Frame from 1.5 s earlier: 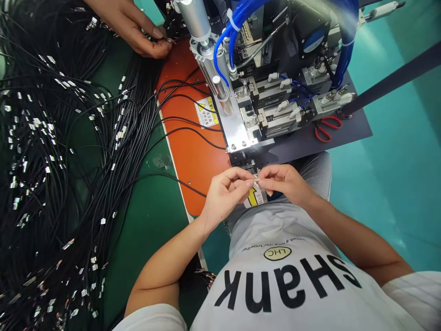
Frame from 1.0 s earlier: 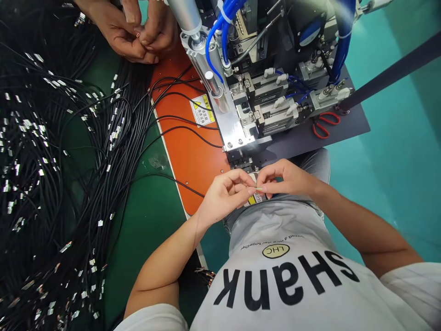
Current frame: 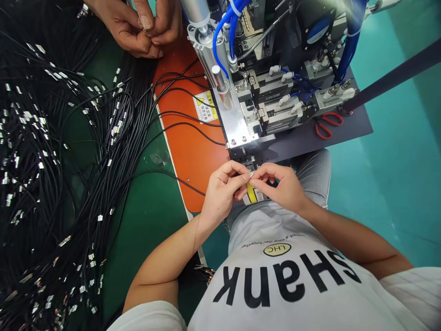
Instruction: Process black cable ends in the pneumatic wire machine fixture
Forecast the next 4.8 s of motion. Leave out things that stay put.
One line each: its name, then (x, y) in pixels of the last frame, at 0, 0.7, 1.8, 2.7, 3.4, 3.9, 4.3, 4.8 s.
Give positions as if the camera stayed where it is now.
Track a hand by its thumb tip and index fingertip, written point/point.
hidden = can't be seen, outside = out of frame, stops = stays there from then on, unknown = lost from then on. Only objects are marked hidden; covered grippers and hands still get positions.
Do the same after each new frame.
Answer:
single black cable: (167, 174) (170, 175) (173, 175) (179, 160) stops
left hand: (251, 175)/(246, 177) (253, 176)/(248, 178) (254, 176)/(250, 179) (237, 167)/(247, 159) stops
right hand: (252, 182)/(253, 183) (254, 176)/(255, 177) (257, 173)/(258, 177) (252, 154)/(257, 157) (254, 154)/(258, 157) (256, 154)/(258, 157) (257, 155)/(258, 157) (252, 153)/(256, 157)

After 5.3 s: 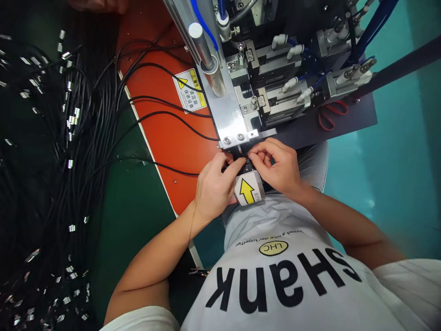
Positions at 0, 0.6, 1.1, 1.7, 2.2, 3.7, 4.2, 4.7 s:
single black cable: (156, 164) (156, 162) (155, 162) (155, 162) (154, 166) (175, 150) stops
small bundle of black cables: (183, 276) (183, 276) (183, 276) (183, 276) (183, 276) (183, 276) outside (124, 300)
left hand: (232, 172)/(244, 160) (234, 173)/(243, 159) (234, 171)/(245, 160) (232, 170)/(245, 160) (229, 175)/(240, 162) (95, 159)/(101, 142) outside/(130, 320) (166, 301)/(160, 284)
right hand: (253, 154)/(252, 156) (255, 161)/(256, 164) (255, 156)/(256, 160) (252, 152)/(256, 158) (256, 152)/(258, 160) (296, 185)/(291, 182) unknown

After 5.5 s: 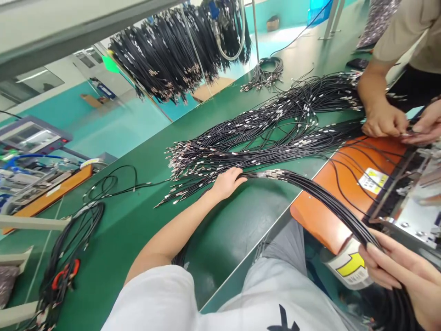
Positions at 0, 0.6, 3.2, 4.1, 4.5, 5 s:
small bundle of black cables: (273, 174) (280, 182) (260, 163) (263, 163) stops
single black cable: hidden hidden hidden (357, 236) (346, 204) (356, 207)
left hand: (243, 179)/(242, 175) (240, 158)/(244, 147) (218, 162)/(217, 155) (351, 226)/(353, 230) (380, 246)/(384, 249) (394, 248)/(400, 246)

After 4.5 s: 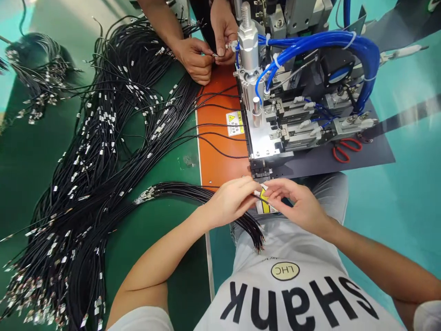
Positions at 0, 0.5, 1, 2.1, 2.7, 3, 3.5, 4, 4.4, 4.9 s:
single black cable: (214, 188) (220, 184) (229, 183) (231, 188) (229, 186) (226, 185) (223, 185) (225, 186) stops
left hand: (256, 197)/(261, 193) (264, 186)/(268, 178) (277, 187)/(280, 185) (275, 182)/(276, 182) (277, 180)/(279, 175) (278, 178)/(275, 177) (272, 178)/(269, 180) (277, 180)/(272, 184) stops
right hand: (270, 202)/(265, 185) (275, 185)/(274, 176) (287, 177)/(284, 181) (288, 189)/(279, 177) (279, 178)/(280, 182) (276, 182)/(277, 184) stops

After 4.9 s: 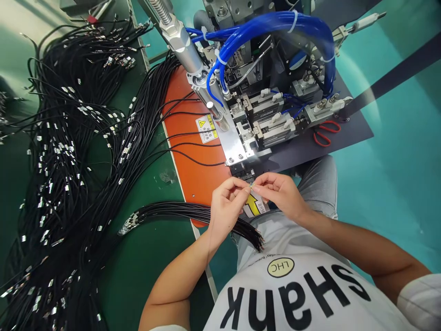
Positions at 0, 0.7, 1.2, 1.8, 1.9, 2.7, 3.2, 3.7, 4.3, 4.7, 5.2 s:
single black cable: (201, 206) (200, 207) (201, 208) (192, 193) stops
left hand: (251, 187)/(249, 192) (253, 188)/(249, 192) (255, 191)/(253, 193) (236, 182)/(243, 175) (236, 182)/(244, 174) (235, 185)/(245, 174) (234, 185)/(245, 174) (233, 185)/(246, 173) (237, 183)/(246, 172) stops
right hand: (253, 187)/(254, 188) (258, 185)/(254, 184) (256, 186)/(257, 189) (251, 168)/(255, 171) stops

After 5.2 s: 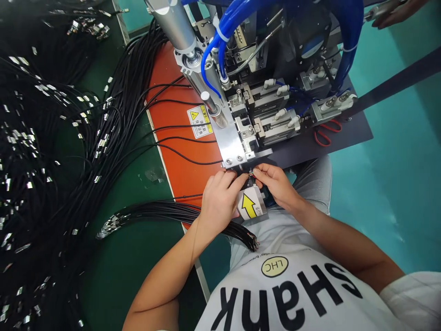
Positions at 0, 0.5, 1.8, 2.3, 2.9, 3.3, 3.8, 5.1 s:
single black cable: (186, 197) (192, 200) (189, 204) (191, 207) (188, 200) (188, 198) (188, 197) (185, 198)
left hand: (237, 187)/(247, 174) (238, 187)/(258, 167) (252, 189)/(254, 185) (253, 197)/(251, 194) (237, 185)/(244, 180) (235, 186)/(246, 177) (236, 186)/(246, 176) (235, 187)/(242, 176)
right hand: (254, 170)/(254, 177) (259, 171)/(258, 176) (257, 180)/(259, 186) (253, 187)/(256, 192) (253, 171)/(256, 175) (252, 171)/(255, 175) (253, 171)/(256, 175) (255, 169)/(253, 167)

